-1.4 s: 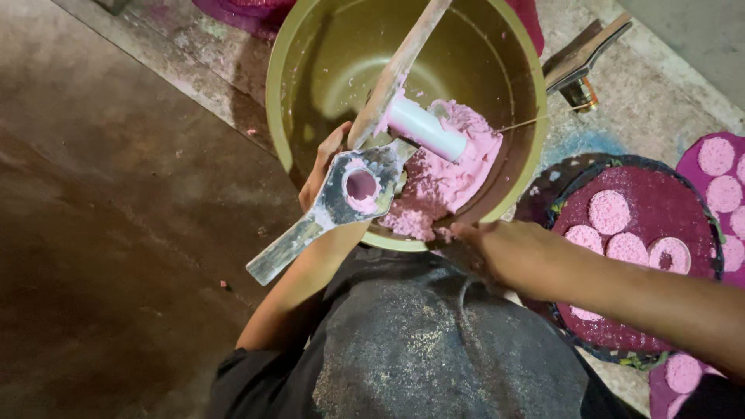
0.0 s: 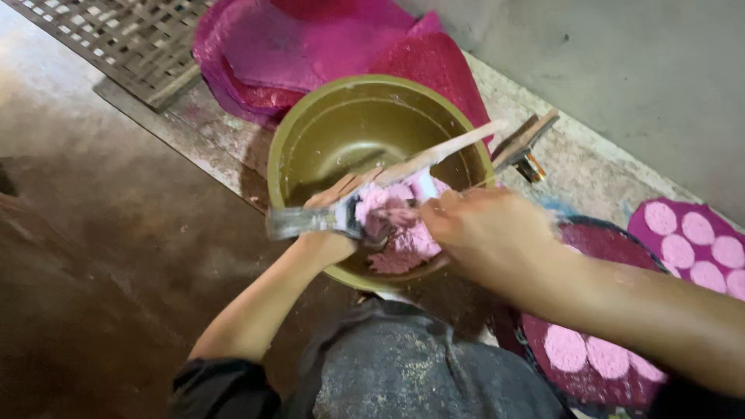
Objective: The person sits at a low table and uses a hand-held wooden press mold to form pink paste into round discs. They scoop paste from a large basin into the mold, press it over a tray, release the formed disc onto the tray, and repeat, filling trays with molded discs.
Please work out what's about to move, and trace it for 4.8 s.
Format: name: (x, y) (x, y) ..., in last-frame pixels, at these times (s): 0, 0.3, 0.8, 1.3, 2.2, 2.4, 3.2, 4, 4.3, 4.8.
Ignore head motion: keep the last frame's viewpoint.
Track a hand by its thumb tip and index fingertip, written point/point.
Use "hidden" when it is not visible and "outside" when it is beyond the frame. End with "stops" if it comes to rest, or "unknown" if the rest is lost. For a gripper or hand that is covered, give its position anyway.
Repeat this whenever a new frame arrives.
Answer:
wooden hand press mold: (361, 212) (347, 192) (320, 154) (344, 170) (373, 206) (354, 194) (336, 156) (339, 173) (347, 150) (363, 180)
paste-covered narrow spatula: (403, 213) (433, 214) (398, 205) (411, 196) (400, 216) (422, 198) (380, 211) (449, 137) (423, 149) (471, 155)
left hand: (372, 220)/(378, 186) (360, 194)/(366, 190) (343, 166)/(332, 132) (353, 179)/(328, 128) (384, 204)/(383, 185) (367, 201)/(363, 167) (353, 167)/(345, 141) (340, 215)/(354, 184) (366, 193)/(368, 167) (374, 202)/(359, 148)
right hand: (451, 239)/(436, 215) (468, 237)/(455, 212) (427, 230)/(418, 205) (450, 213)/(443, 212) (427, 228)/(423, 216) (489, 221)/(487, 212) (418, 231)/(408, 211) (488, 167)/(472, 132) (439, 181)/(435, 160) (505, 185)/(483, 174)

